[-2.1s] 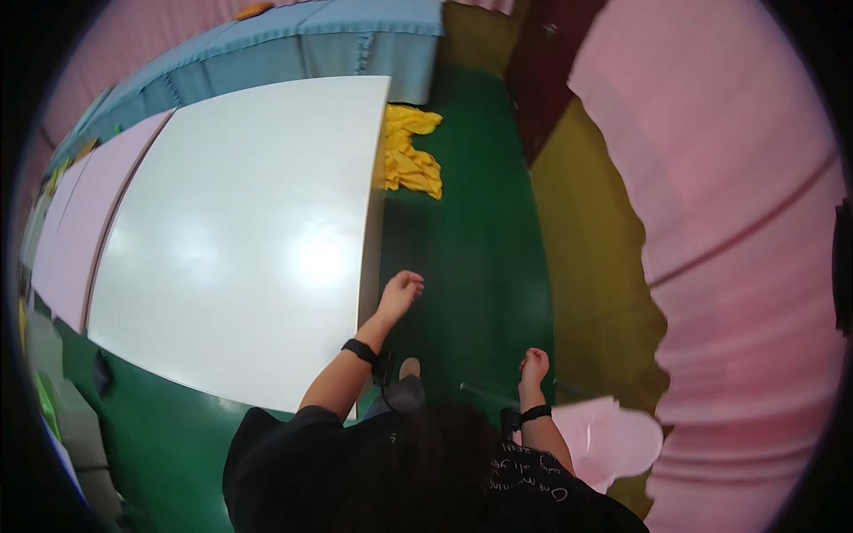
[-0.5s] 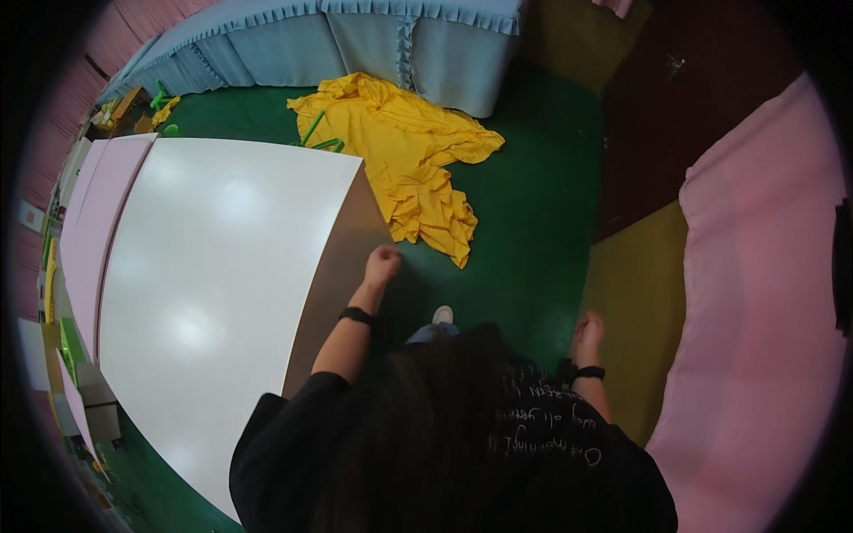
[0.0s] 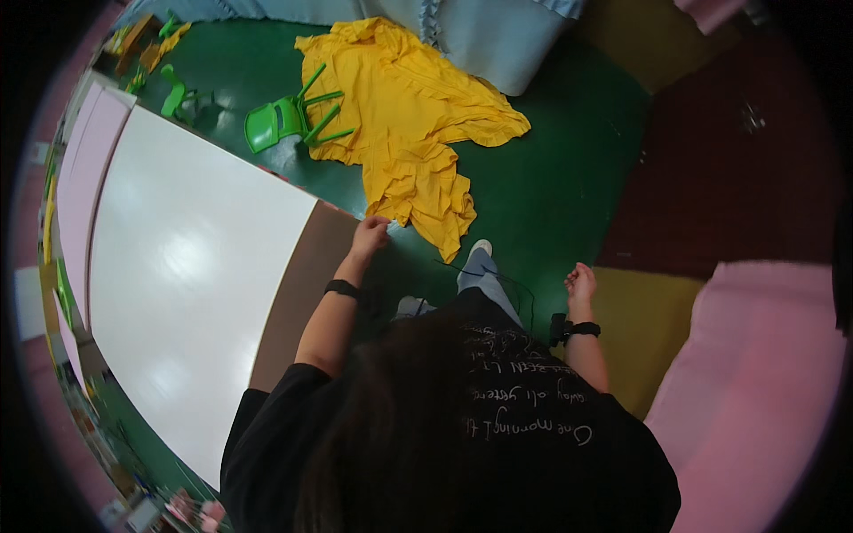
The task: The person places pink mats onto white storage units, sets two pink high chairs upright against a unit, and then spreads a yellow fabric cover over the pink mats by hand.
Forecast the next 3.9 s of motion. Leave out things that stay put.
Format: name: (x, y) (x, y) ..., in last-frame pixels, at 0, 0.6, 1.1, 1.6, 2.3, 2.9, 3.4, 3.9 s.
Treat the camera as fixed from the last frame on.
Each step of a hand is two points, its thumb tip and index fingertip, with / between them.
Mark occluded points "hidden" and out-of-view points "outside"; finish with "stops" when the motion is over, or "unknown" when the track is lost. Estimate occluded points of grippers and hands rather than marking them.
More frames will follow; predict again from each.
yellow ruffled fabric cover: (417, 188) (417, 188) (417, 188) (429, 208) (473, 209) (429, 191) (390, 259) (353, 330)
left hand: (386, 222)/(389, 221) (400, 345)/(404, 341) (402, 412)/(406, 407) (451, 374)/(454, 369) (391, 309)/(390, 301) (432, 446)/(425, 442) (468, 457)/(460, 453) (424, 318)/(383, 364)
right hand: (579, 264)/(578, 262) (516, 250)/(514, 251) (482, 266)/(481, 265) (508, 241)/(507, 241) (484, 146)/(481, 139) (346, 186)/(344, 183) unknown

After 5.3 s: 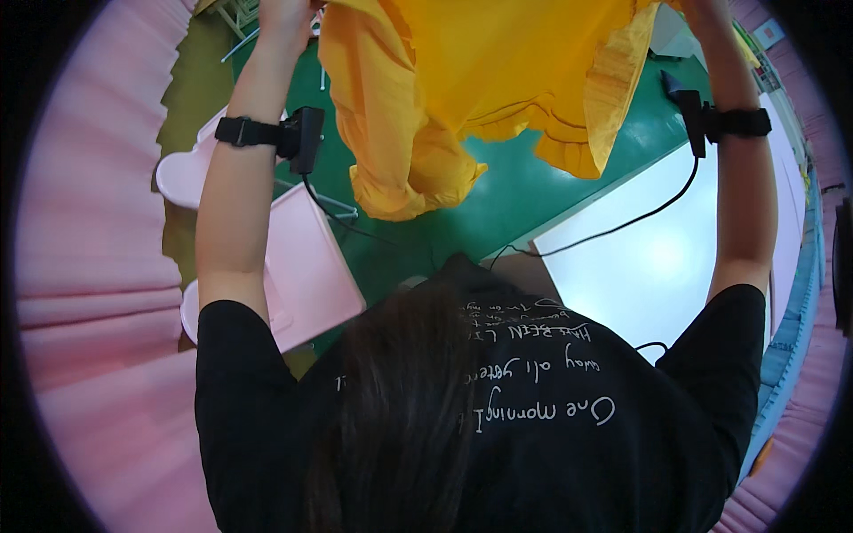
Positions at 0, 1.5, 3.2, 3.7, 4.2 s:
yellow ruffled fabric cover: (480, 80) (403, 142) hidden (654, 100) (620, 75)
left hand: outside (274, 202)/(264, 185) unknown
right hand: outside (436, 13)/(444, 39) unknown

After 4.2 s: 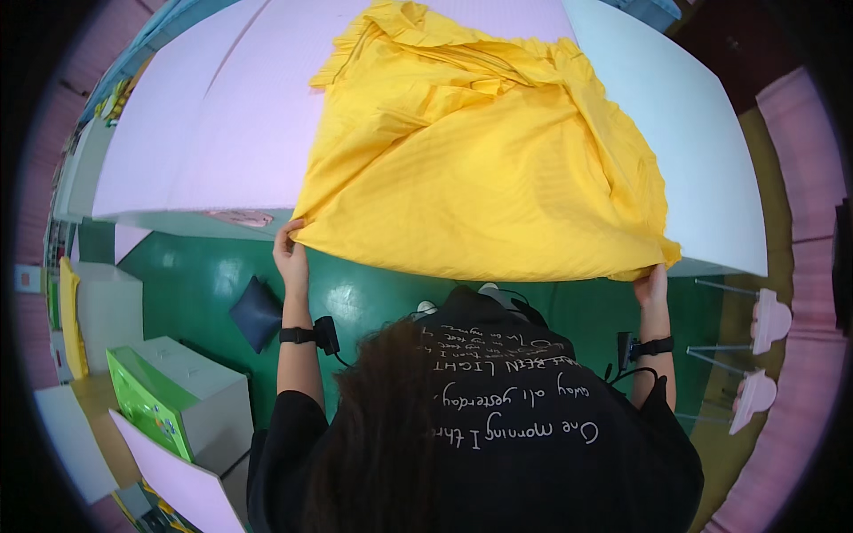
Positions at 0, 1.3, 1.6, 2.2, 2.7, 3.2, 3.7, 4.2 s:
yellow ruffled fabric cover: (486, 160) (498, 38) (392, 3) (441, 85) (428, 73) (419, 62) (415, 79) (393, 36)
left hand: (300, 237)/(300, 223) outside unknown
right hand: (659, 249)/(649, 239) (771, 94)/(763, 85) unknown

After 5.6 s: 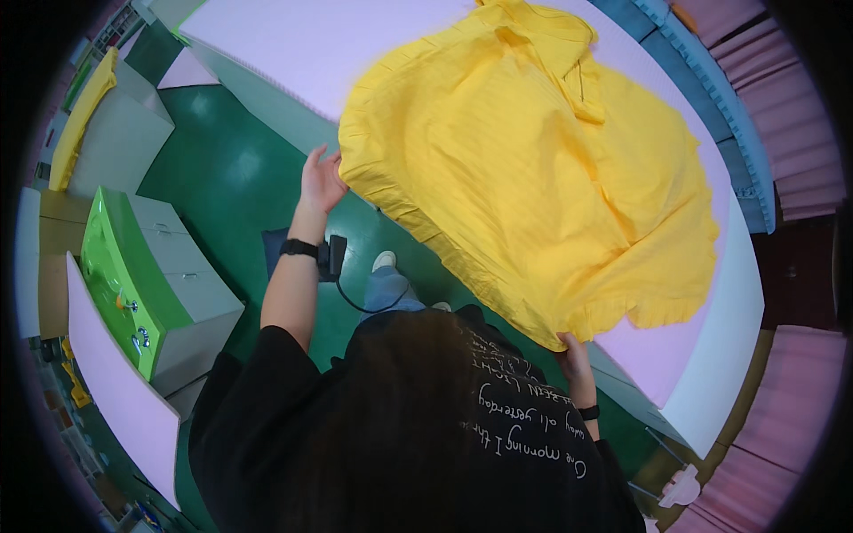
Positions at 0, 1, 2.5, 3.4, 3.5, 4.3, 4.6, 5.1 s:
yellow ruffled fabric cover: (533, 180) (566, 190) (648, 178) (706, 187) (705, 183) (748, 245) (749, 261) (733, 247)
left hand: (325, 147)/(351, 141) (415, 166)/(410, 153) (539, 152)/(541, 137) (726, 225)/(728, 217) (725, 222)/(726, 214) (731, 309)/(732, 304) (726, 331)/(730, 327) (708, 316)/(702, 308)
right hand: (558, 335)/(560, 319) (618, 312)/(608, 302) (670, 317)/(665, 315) (686, 385)/(684, 382) (687, 384)/(685, 381) (724, 339)/(721, 335) (733, 320)/(727, 317) (715, 319)/(715, 314)

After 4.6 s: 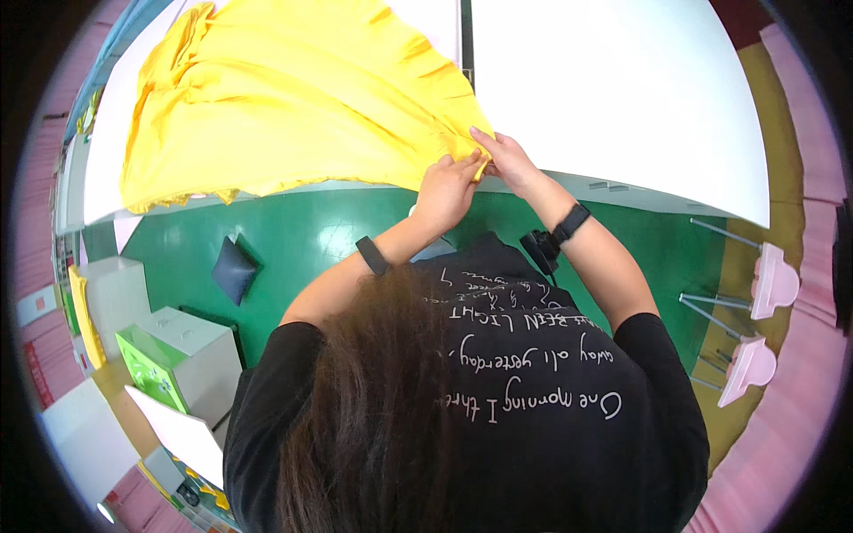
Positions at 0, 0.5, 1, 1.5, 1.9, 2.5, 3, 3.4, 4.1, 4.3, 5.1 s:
yellow ruffled fabric cover: (293, 100) (304, 103) (305, 108) (258, 137) (179, 140) (115, 95) (139, 48) (145, 45) (158, 49) (149, 47) outside
pink foam mat: (313, 73) (313, 73) (313, 73) (313, 73) (313, 73) (133, 47) (168, 3) outside outside outside outside
left hand: (470, 181)/(478, 158) (417, 205)/(418, 192) (389, 181)/(391, 183) (351, 196)/(358, 203) (177, 229)/(184, 222) (108, 153)/(115, 155) (120, 121)/(127, 123) (127, 120)/(132, 124) (144, 97)/(150, 98) (133, 87)/(139, 89) (165, 53)/(164, 36)
right hand: (473, 136)/(466, 143) (469, 163)/(468, 148) (471, 180)/(474, 176) (435, 179)/(449, 174) (376, 199)/(400, 198) (203, 36)/(224, 6) outside outside outside (209, 13)/(236, 4) (190, 17)/(192, 22)

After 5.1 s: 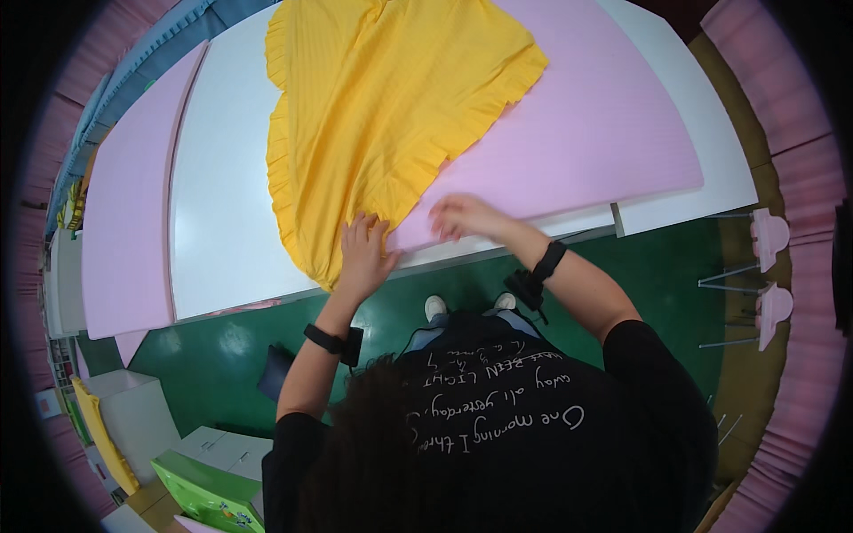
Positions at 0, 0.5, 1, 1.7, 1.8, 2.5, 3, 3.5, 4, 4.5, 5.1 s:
yellow ruffled fabric cover: (380, 93) (388, 69) (397, 55) (405, 190) (410, 196) (380, 258) (391, 190) (438, 174) (370, 187) (332, 188) (292, 220)
pink foam mat: (526, 107) (537, 110) (537, 110) (537, 110) (537, 110) (537, 110) (537, 110) (542, 147) (458, 150) (435, 136) (406, 163)
left hand: (391, 251)/(383, 223) (361, 258)/(348, 216) (342, 271)/(337, 232) (334, 318)/(327, 301) (335, 317)/(328, 302) (309, 347)/(309, 334) (287, 309)/(271, 310) (291, 291)/(287, 288) (216, 294)/(212, 294) (276, 280)/(262, 268) (287, 288)/(276, 273)
right hand: (442, 213)/(437, 217) (541, 82)/(533, 81) (605, 63)/(596, 63) (585, 244)/(574, 240) (589, 243)/(576, 237) (587, 297)/(593, 285) (604, 209)/(606, 207) (603, 196)/(609, 201) (572, 258)/(568, 258) (523, 240)/(503, 248) (518, 208)/(482, 202)

